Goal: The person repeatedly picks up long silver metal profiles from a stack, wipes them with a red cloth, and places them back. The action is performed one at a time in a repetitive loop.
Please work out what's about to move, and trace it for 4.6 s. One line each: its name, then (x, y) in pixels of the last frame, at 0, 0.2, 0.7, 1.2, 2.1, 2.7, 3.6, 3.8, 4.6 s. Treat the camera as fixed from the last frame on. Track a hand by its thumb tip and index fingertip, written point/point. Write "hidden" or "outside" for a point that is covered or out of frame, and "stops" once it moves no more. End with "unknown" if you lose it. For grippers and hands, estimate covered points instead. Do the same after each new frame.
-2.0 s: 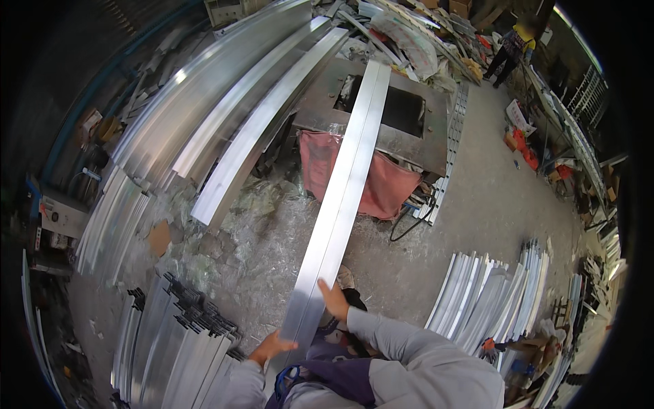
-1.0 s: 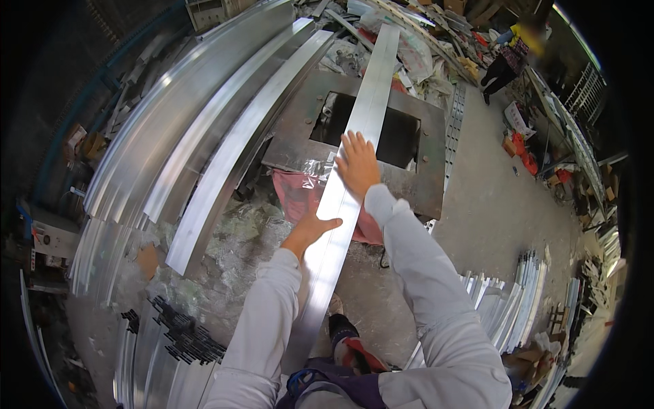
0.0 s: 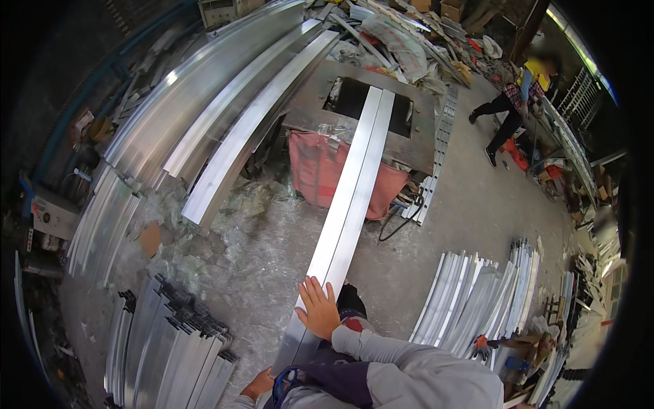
pair of long silver metal profiles: (325, 276) (340, 241) (377, 154) (368, 172) (315, 296) (347, 236) (341, 193) (346, 214) (127, 292)
left hand: (284, 377)/(279, 369) (303, 339)/(290, 330) (380, 164)/(374, 161) (350, 221)/(345, 212) (284, 374)/(281, 360) (337, 306)/(318, 280) (335, 255)/(323, 239) (314, 337)/(302, 317) (300, 382)/(290, 353)
right hand: (299, 307)/(303, 282) (321, 251)/(327, 228) (382, 103)/(381, 93) (362, 145)/(363, 129) (333, 302)/(324, 294) (339, 240)/(351, 229) (374, 169)/(365, 174) (372, 185)/(351, 184) (239, 350)/(228, 292)

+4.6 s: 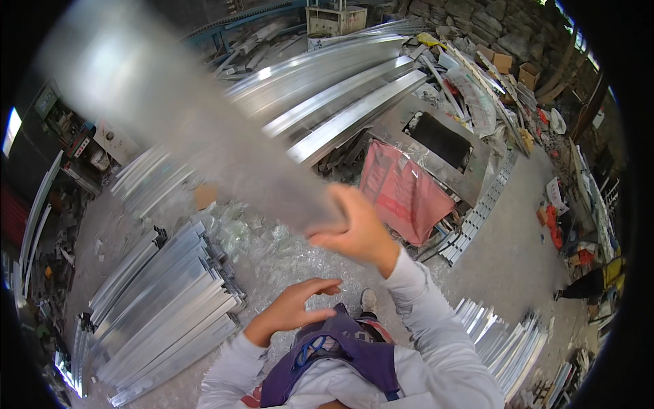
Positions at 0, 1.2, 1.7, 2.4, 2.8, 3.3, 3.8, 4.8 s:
pair of long silver metal profiles: (245, 164) (412, 188) (391, 218) (379, 241) (408, 186) (376, 228) (351, 269) (384, 227)
left hand: (329, 314)/(334, 282) (406, 213)/(395, 215) (343, 263)/(343, 275) (309, 300)/(312, 314) (407, 197)/(396, 202) (327, 294)/(322, 292) (285, 338)/(274, 336) (318, 292)/(318, 298)
right hand: (311, 242)/(324, 196) (434, 175)/(423, 158) (393, 232)/(383, 215) (357, 267)/(353, 261) (430, 169)/(423, 151) (365, 242)/(359, 234) (334, 302)/(320, 288) (369, 240)/(365, 238)

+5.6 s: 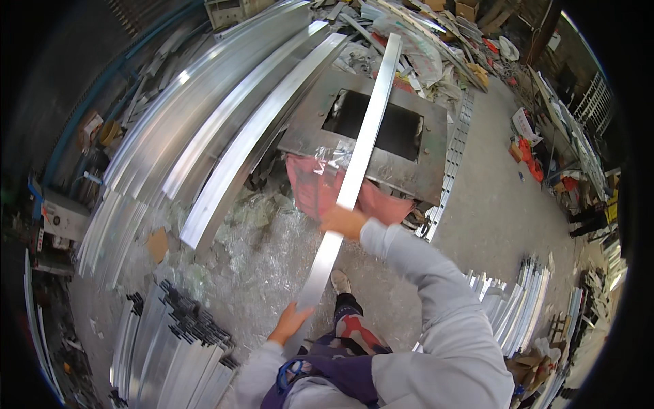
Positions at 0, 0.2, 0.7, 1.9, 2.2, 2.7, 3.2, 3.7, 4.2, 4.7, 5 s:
pair of long silver metal profiles: (338, 227) (353, 204) (323, 258) (355, 220) (331, 256) (306, 319) (332, 213) (317, 239) (300, 305) (321, 221) (335, 193)
left hand: (308, 316)/(297, 311) (343, 238)/(329, 246) (290, 350)/(284, 345) (347, 271)/(333, 264) (296, 325)/(297, 323) (245, 398)/(253, 407) (312, 271)/(300, 267) (284, 320)/(277, 312) (244, 399)/(245, 401) (307, 262)/(298, 268) (332, 216)/(321, 220)
right hand: (329, 233)/(324, 233) (364, 159)/(356, 156) (312, 284)/(305, 282) (370, 171)/(364, 170) (335, 244)/(328, 241) (275, 369)/(271, 367) (340, 175)/(336, 173) (314, 231)/(308, 227) (264, 372)/(260, 368) (335, 214)/(326, 201) (348, 146)/(351, 130)

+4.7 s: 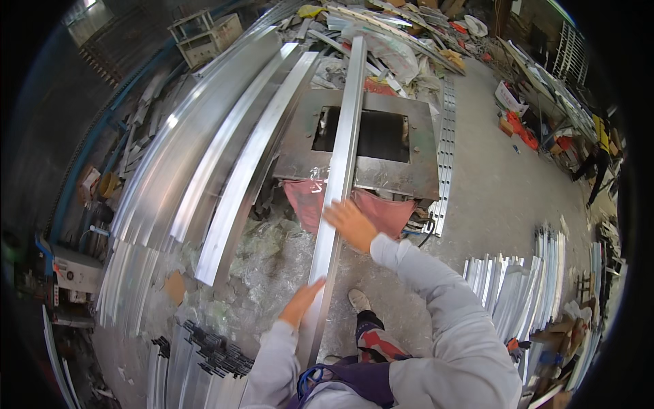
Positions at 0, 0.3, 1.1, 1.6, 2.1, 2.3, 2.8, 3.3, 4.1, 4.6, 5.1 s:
pair of long silver metal profiles: (328, 237) (336, 208) (321, 319) (321, 318) (323, 311) (326, 307) (340, 252) (352, 226) (351, 304) (371, 196) (349, 208)
left hand: (322, 280)/(314, 287) (338, 231)/(328, 236) outside (283, 386)/(293, 388) (301, 372)/(294, 363) (308, 371)/(301, 360) (334, 310)/(326, 296) (348, 270)/(340, 259) outside/(317, 400) (370, 240)/(361, 231) (348, 240)/(338, 230)
right hand: (340, 228)/(328, 218) (340, 160)/(339, 144) (302, 353)/(300, 337) (317, 322)/(309, 317) (329, 310)/(330, 302) (332, 304)/(333, 299) (351, 230)/(360, 222) (335, 184)/(330, 167) (315, 353)/(305, 335) (357, 151)/(355, 132) (337, 161)/(339, 143)

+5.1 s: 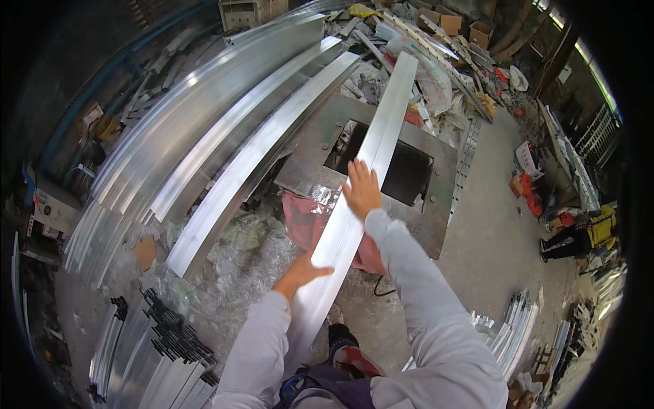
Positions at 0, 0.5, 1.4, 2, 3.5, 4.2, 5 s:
pair of long silver metal profiles: (340, 237) (299, 328) (247, 310) (230, 211) (252, 162) (249, 168) (237, 157)
left hand: (330, 271)/(322, 254) (263, 403)/(260, 388) (213, 403)/(207, 387) (159, 358)/(145, 346) (188, 257)/(167, 254) (172, 276)/(181, 289) (178, 219)/(165, 189)
right hand: (342, 183)/(350, 163) (272, 346)/(277, 326) (238, 326)/(243, 310) (236, 199)/(241, 196) (263, 167)/(264, 152) (240, 204)/(209, 195) (227, 173)/(233, 160)

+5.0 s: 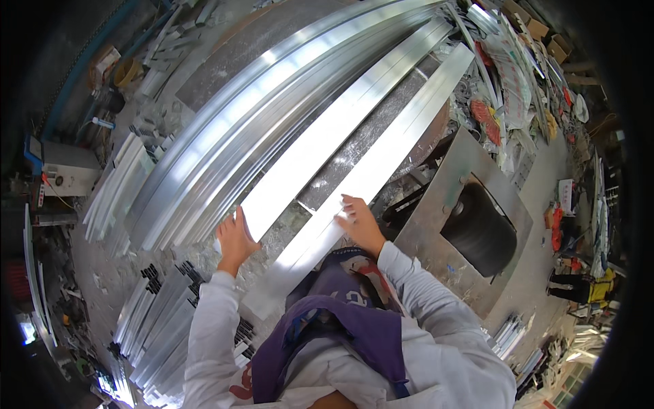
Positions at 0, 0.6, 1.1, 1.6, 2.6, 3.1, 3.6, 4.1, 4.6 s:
pair of long silver metal profiles: (332, 125) (363, 159) (374, 159) (372, 194) (427, 281) (411, 293) (349, 366) (384, 326) (433, 258)
left hand: (258, 244)/(237, 207) (288, 273)/(277, 258) (312, 293)/(296, 259) (281, 318)/(268, 295) (372, 357)/(362, 339) (408, 350)/(399, 331) (319, 406)/(314, 391) (357, 381)/(349, 363) (412, 332)/(400, 315)
right hand: (338, 216)/(343, 195) (371, 160)/(357, 157) (360, 163)/(364, 164) (358, 239)/(363, 214) (428, 286)/(423, 280) (463, 266)/(470, 253) (353, 368)/(357, 364) (403, 320)/(401, 315) (472, 255)/(463, 239)

